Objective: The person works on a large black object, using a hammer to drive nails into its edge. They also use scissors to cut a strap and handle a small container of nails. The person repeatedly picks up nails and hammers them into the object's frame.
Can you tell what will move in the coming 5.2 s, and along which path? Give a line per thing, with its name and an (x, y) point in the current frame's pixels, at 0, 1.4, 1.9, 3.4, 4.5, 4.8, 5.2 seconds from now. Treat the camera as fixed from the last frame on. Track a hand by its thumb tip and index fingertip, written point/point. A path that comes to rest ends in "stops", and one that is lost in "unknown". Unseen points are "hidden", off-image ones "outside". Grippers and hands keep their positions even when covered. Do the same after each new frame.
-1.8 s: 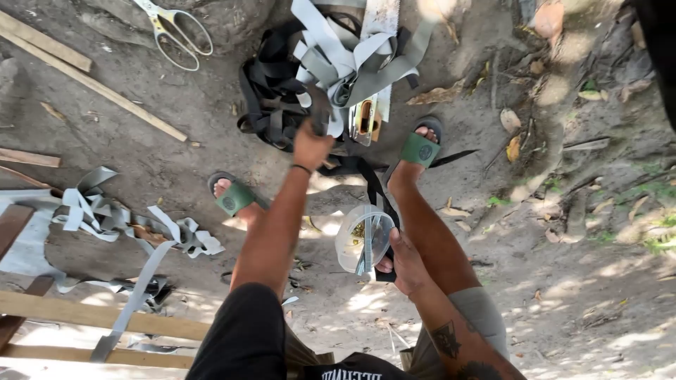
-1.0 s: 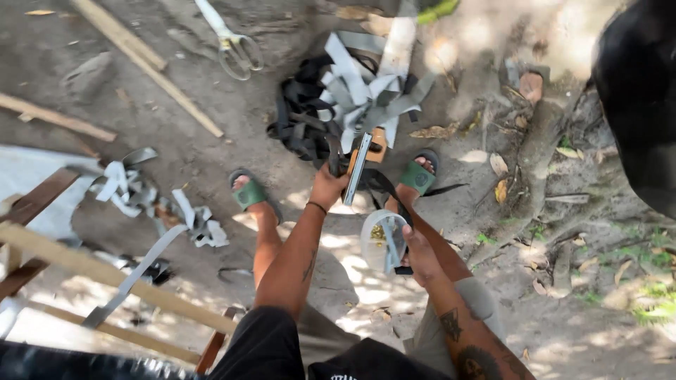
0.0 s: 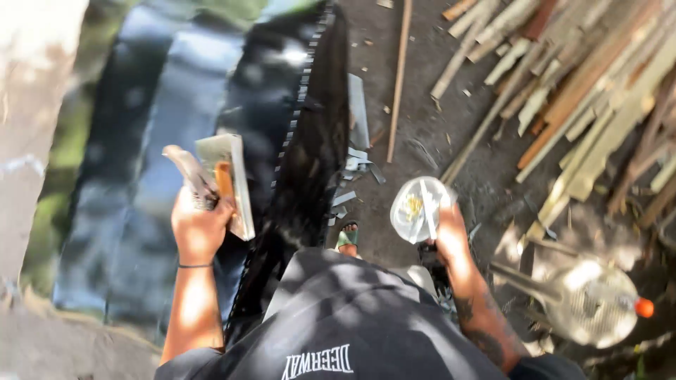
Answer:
metal staple gun with orange grip: (227, 185) (127, 177) stops
claw hammer with taped handle: (192, 177) (78, 204) (93, 220) (102, 224) stops
clear plastic container of nails: (420, 210) (141, 109) stops
long black strap: (433, 264) (225, 41) (268, 121) (222, 301) (315, 338) (285, 295) (286, 254)
left hand: (231, 199)/(211, 192) (97, 193)/(98, 205) (100, 224)/(93, 232) (219, 280)/(243, 264) (281, 362)/(284, 354) (276, 298)/(288, 297) (287, 251)/(293, 261)
right hand: (446, 199)/(430, 203) (124, 68)/(154, 83) (265, 130)/(260, 138) (311, 171)/(290, 168) (325, 271)/(317, 271) (325, 221)/(318, 217) (411, 231)/(411, 226)

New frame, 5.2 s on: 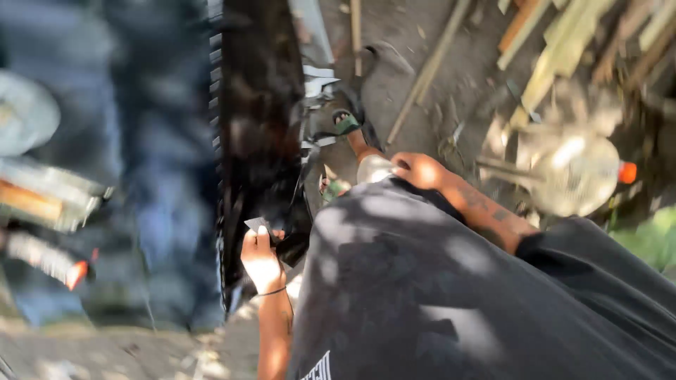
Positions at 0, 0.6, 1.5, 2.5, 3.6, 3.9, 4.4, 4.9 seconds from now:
long black strap: (262, 229) (359, 160) (362, 170) (324, 138) outside outside (640, 117) (464, 127)
yellow-handled scissors: hidden (461, 139) (461, 139) (371, 201) outside outside outside (555, 216)
left hand: (262, 225)/(271, 234) (357, 223)/(356, 227) (360, 212)/(360, 218) (329, 157)/(321, 163) outside outside (632, 140)/(634, 94) (419, 159)/(403, 164)
right hand: (390, 169)/(389, 163) (434, 226)/(428, 230) (416, 178)/(419, 167) (367, 228)/(340, 208) outside outside outside/(650, 142) (543, 213)/(528, 218)

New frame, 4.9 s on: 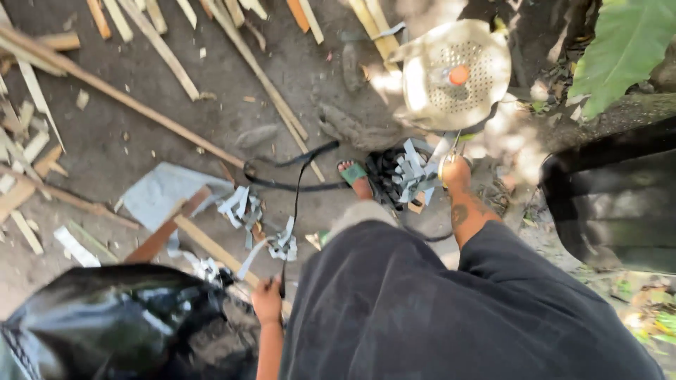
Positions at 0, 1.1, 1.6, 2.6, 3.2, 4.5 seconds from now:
long black strap: (298, 195) (267, 276) outside outside outside outside
left hand: (279, 274)/(276, 285) (271, 280)/(267, 275) outside outside outside outside
right hand: (448, 153)/(446, 164) (275, 279)/(247, 273) outside outside outside outside

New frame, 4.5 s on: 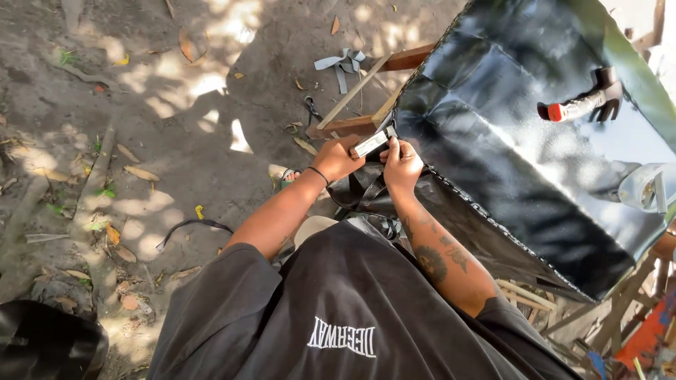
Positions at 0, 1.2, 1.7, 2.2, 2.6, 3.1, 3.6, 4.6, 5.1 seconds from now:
metal staple gun with orange grip: (371, 144) (369, 139) (375, 131) (348, 148) (354, 87) (573, 162) (605, 178) (584, 178) (584, 178)
long black strap: (378, 177) (396, 150) (395, 148) (405, 169) (380, 226) (396, 306) (352, 326) (350, 295) (338, 267)
left hand: (364, 153)/(355, 156) (359, 147)/(368, 133) (372, 133)/(364, 138) (345, 163)/(338, 158) (359, 107)/(356, 98) (542, 169)/(552, 159) (574, 180)/(598, 162) outside unknown
right hand: (396, 140)/(388, 146) (394, 149)/(394, 160) (391, 150)/(399, 161) (412, 200)/(419, 197) (422, 323)/(421, 322) (377, 341)/(373, 336) (319, 366)/(314, 360) (291, 332)/(281, 336) outside

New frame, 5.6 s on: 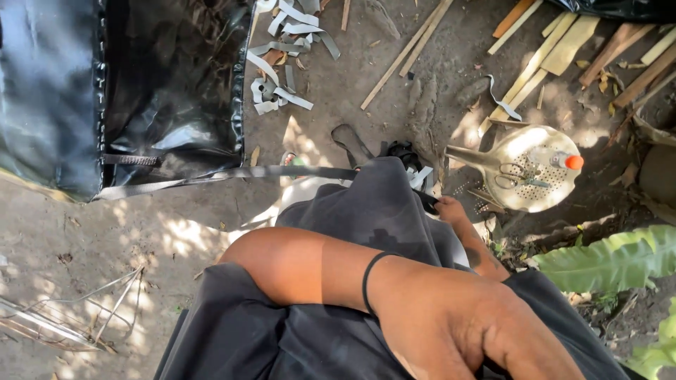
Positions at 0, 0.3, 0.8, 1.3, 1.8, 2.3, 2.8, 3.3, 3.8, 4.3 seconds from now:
long black strap: (296, 171) (293, 169) (334, 135) (339, 119) (347, 78) (338, 104) (337, 111) (355, 110) (356, 79) (324, 87)
left hand: outside (365, 346)/outside (158, 108)/(158, 102) (194, 98)/(195, 111) outside outside outside outside outside outside
right hand: (437, 204)/(433, 207) (427, 183)/(425, 181) (382, 162)/(386, 160) (363, 123)/(368, 121) (372, 74)/(372, 77) (349, 160)/(351, 162) (344, 122)/(345, 123) (367, 109)/(365, 113) (388, 72)/(387, 74) (333, 104)/(332, 105)

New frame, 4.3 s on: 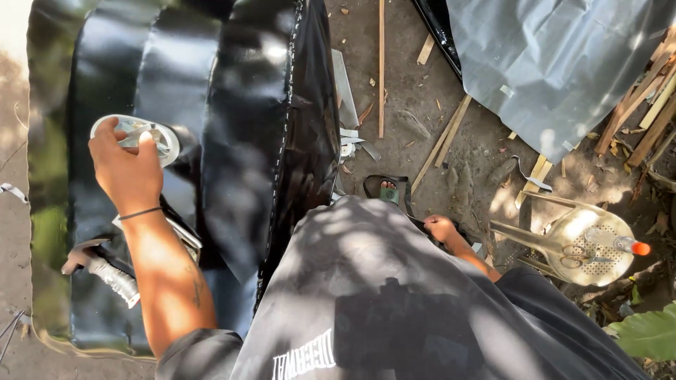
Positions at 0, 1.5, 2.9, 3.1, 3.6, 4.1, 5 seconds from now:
clear plastic container of nails: (135, 141) (162, 151) stops
long black strap: (407, 206) (373, 182) (382, 178) stops
strip of metal staples: hidden (148, 148) (140, 130) (139, 131) (142, 130) (95, 145) (90, 192)
strip of metal staples: hidden (167, 150) (167, 150) (167, 150) (167, 150) (167, 150) (147, 152)
left hand: (144, 139)/(118, 122) (120, 167)/(95, 139) (141, 145)/(136, 137) (142, 147)/(134, 140) (143, 146)/(138, 138) (110, 153)/(105, 147) (99, 190)/(95, 194)
right hand: (425, 224)/(423, 225) (368, 197)/(364, 195) (396, 227)/(406, 232) (397, 229)/(406, 234) (395, 230)/(405, 236) (388, 206)/(386, 207) (176, 157)/(162, 134)

